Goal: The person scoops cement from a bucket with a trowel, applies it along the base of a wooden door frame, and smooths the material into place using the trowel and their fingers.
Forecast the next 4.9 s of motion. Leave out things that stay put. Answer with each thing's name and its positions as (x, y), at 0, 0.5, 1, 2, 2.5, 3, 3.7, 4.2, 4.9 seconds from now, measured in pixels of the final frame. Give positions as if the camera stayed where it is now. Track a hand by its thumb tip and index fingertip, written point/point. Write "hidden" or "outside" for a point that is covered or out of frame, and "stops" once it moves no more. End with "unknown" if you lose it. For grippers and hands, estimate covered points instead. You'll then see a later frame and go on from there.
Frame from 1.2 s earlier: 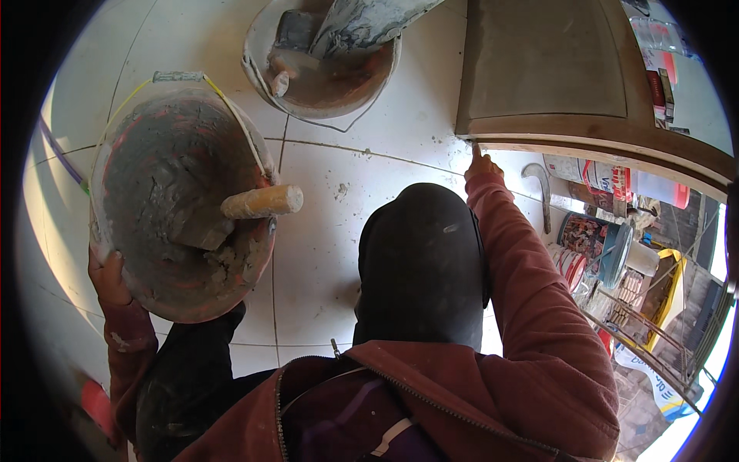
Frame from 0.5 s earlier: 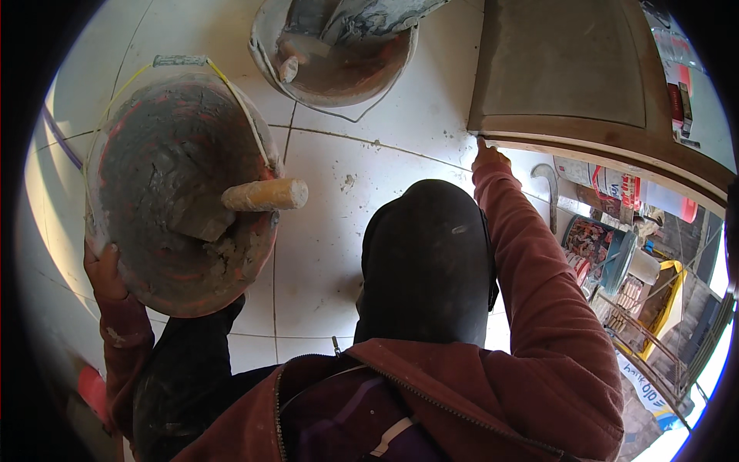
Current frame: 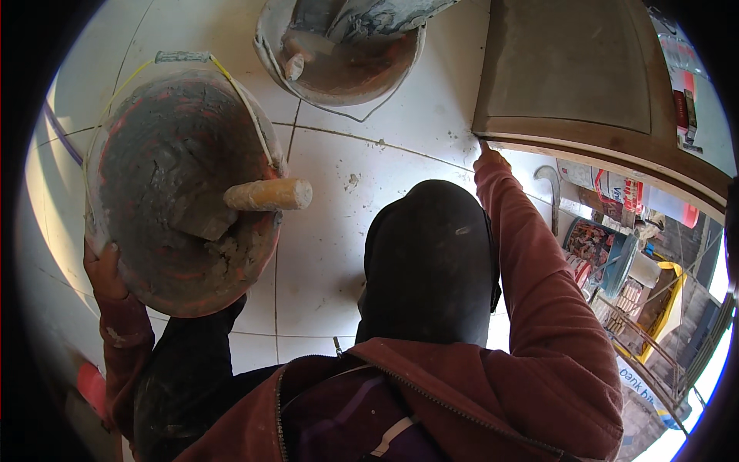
right hand: (483, 159)/(482, 141) (472, 170)/(480, 149) (470, 165)/(475, 146) (465, 170)/(473, 155) (463, 155)/(467, 142) (470, 145)/(476, 147) (479, 166)/(478, 145) (477, 159)/(481, 141) (468, 153)/(478, 144)

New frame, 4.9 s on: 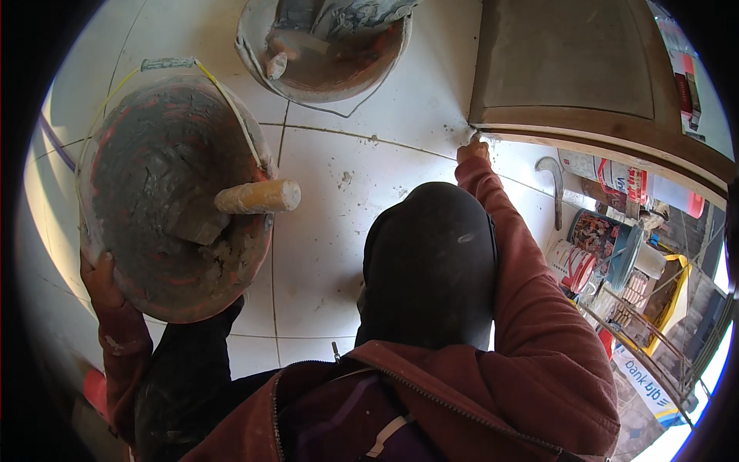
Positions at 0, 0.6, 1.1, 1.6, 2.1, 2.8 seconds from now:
right hand: (466, 146)/(477, 136) (469, 144)/(474, 135) (464, 139)/(471, 113) (468, 146)/(474, 116) (472, 144)/(481, 121) (420, 238)/(449, 199)

